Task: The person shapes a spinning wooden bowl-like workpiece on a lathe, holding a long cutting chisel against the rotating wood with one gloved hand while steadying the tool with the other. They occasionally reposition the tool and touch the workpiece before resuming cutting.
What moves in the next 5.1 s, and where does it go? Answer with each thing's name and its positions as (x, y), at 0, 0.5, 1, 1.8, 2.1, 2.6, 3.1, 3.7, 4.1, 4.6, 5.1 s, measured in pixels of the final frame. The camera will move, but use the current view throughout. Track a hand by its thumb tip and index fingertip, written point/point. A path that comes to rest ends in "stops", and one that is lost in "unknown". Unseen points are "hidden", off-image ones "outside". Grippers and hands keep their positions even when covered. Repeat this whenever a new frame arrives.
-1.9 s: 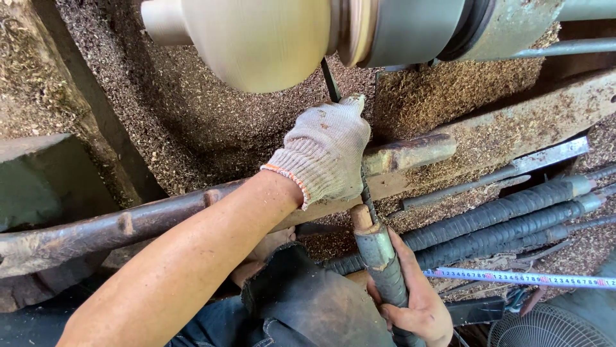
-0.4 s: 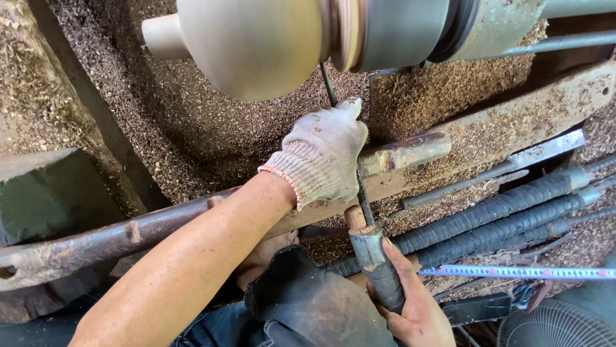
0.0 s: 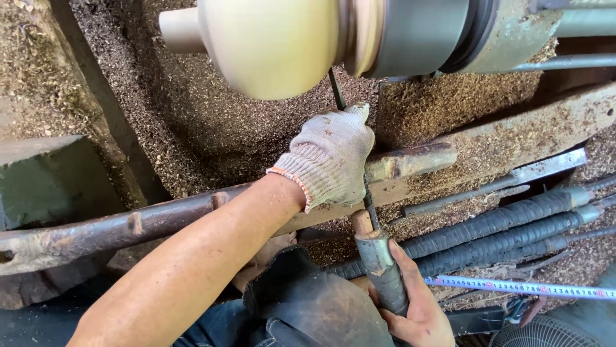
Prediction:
long chisel with black-wrapped handle: (372, 243) (374, 245) (375, 244) (372, 243) (370, 245) (366, 244) (367, 273) (380, 252) (387, 246) (395, 250) (346, 288)
left hand: (352, 196)/(348, 160) (354, 193)/(349, 161) (356, 194)/(348, 161) (355, 201)/(349, 158) (356, 195)/(352, 157) (354, 192)/(353, 159) (334, 61)/outside (296, 80)/outside (254, 97)/outside (244, 218)/(226, 158) (265, 193)/(271, 149)
right hand: (384, 310)/(393, 245) (388, 322)/(394, 244) (388, 320)/(394, 244) (379, 312)/(391, 245) (375, 315)/(388, 251) (370, 315)/(379, 247) (384, 340)/(392, 272) (395, 318)/(405, 252) (401, 311)/(414, 248) (410, 305)/(425, 257) (368, 346)/(366, 294)

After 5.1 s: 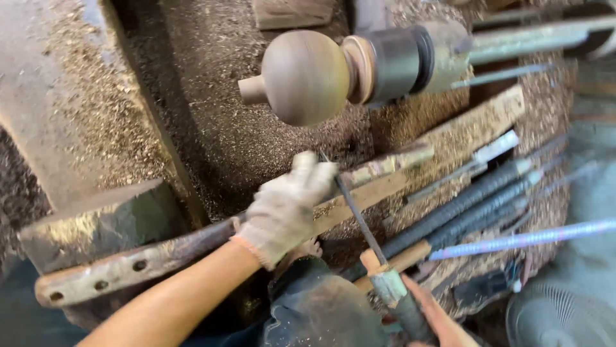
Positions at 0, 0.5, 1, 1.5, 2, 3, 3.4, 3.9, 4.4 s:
long chisel with black-wrapped handle: (385, 277) (359, 249) (364, 248) (376, 241) (375, 240) (362, 247) (369, 243) (375, 236) (378, 233)
left hand: (326, 206)/(328, 174) (341, 201)/(339, 181) (345, 206)/(335, 184) (353, 204)/(338, 184) (350, 204)/(337, 183) (345, 207)/(338, 186) (346, 203)/(337, 183) stops
right hand: (413, 317)/(402, 277) (376, 320)/(379, 257) (384, 316)/(380, 252) (408, 300)/(393, 240) (411, 300)/(392, 240) (376, 315)/(376, 258) (396, 312)/(389, 254) (411, 294)/(392, 240) (415, 286)/(395, 235)

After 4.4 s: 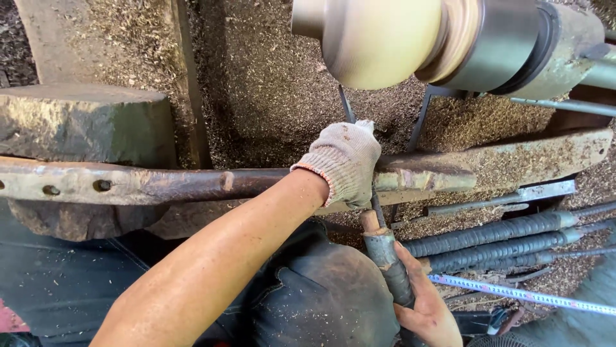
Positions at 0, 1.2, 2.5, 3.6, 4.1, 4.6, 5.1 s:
long chisel with black-wrapped handle: (379, 241) (358, 247) (406, 251) (378, 252) (384, 253) (396, 252) (383, 251)
left hand: (362, 199)/(356, 165) (357, 200)/(361, 171) (390, 200)/(379, 177) (377, 204)/(380, 173) (378, 195)/(380, 172) stops
right hand: (397, 308)/(396, 247) (352, 323)/(367, 261) (417, 327)/(412, 261) (375, 328)/(376, 265) (382, 322)/(386, 267) (403, 327)/(399, 273) (379, 325)/(381, 270)

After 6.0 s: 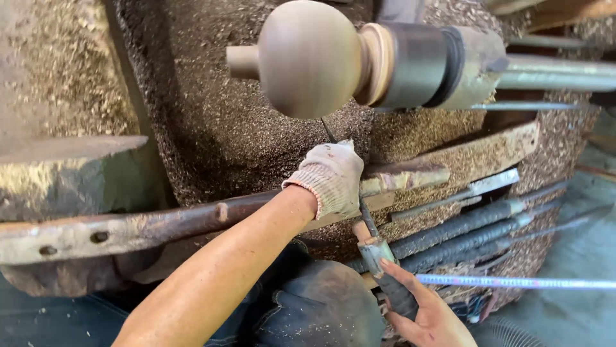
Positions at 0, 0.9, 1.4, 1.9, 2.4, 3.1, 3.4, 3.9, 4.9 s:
long chisel with black-wrapped handle: (373, 249) hidden hidden outside outside (339, 258) (326, 249) (330, 244) (337, 244)
notched tool rest bar with holes: (221, 212) (221, 212) (221, 212) (267, 195) (264, 153) (316, 135) (335, 134) stops
left hand: (352, 209)/(341, 182) (358, 132)/(362, 124) (327, 59)/outside (222, 226)/(270, 165) (207, 162)/(224, 149) (333, 168)/(354, 157) (308, 177)/(318, 162) (318, 180)/(321, 164) (318, 189)/(317, 167)

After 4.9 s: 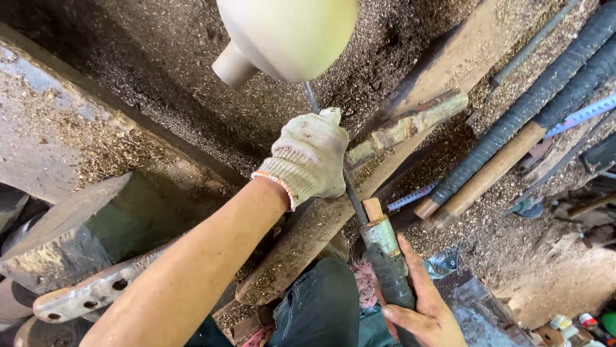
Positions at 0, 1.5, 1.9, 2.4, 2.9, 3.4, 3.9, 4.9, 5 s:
long chisel with black-wrapped handle: (377, 229) (385, 229) (388, 223) (357, 245) (347, 238) (342, 237) (357, 234) (348, 241) (344, 243)
notched tool rest bar with holes: (245, 210) (245, 210) (245, 210) (190, 178) (263, 176) (240, 196) stops
left hand: (333, 184)/(326, 158) (336, 184)/(327, 160) (334, 184)/(329, 157) (338, 153)/(366, 126) (319, 163)/(336, 137) (320, 166)/(326, 141) (320, 167)/(323, 141) (321, 176)/(327, 147) (321, 180)/(325, 149)
right hand: (382, 314)/(396, 235) (399, 308)/(402, 230) (406, 303)/(409, 223) (337, 329)/(375, 262) (326, 322)/(358, 256) (331, 319)/(354, 253) (352, 316)/(369, 247) (340, 327)/(361, 256) (335, 327)/(357, 258)

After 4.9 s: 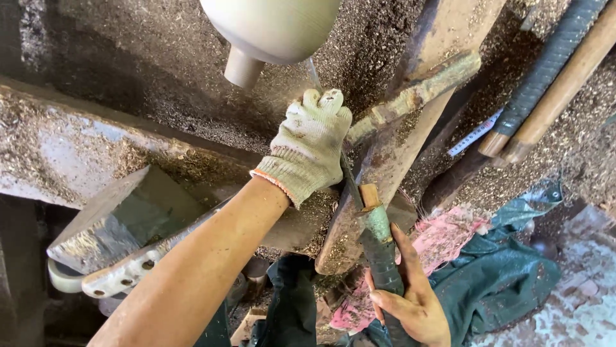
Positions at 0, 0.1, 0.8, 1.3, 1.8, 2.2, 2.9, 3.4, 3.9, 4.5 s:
long chisel with black-wrapped handle: (373, 217) (370, 219) (377, 214) (391, 204) (378, 211) (348, 220) (358, 218) (368, 213) (368, 213) (354, 219)
left hand: (337, 158)/(337, 128) (337, 162)/(335, 131) (336, 156)/(333, 131) (339, 156)/(336, 132) (333, 156)/(329, 129) (326, 171)/(321, 135) (323, 163)/(316, 142) (324, 161)/(318, 142) (326, 167)/(317, 145) (321, 164)/(317, 141)
right hand: (376, 297)/(394, 229) (370, 297)/(390, 231) (385, 291)/(394, 222) (412, 277)/(409, 207) (387, 293)/(397, 216) (343, 298)/(368, 231) (367, 295)/(375, 225) (387, 286)/(386, 216) (387, 286)/(384, 217) (359, 297)/(374, 228)

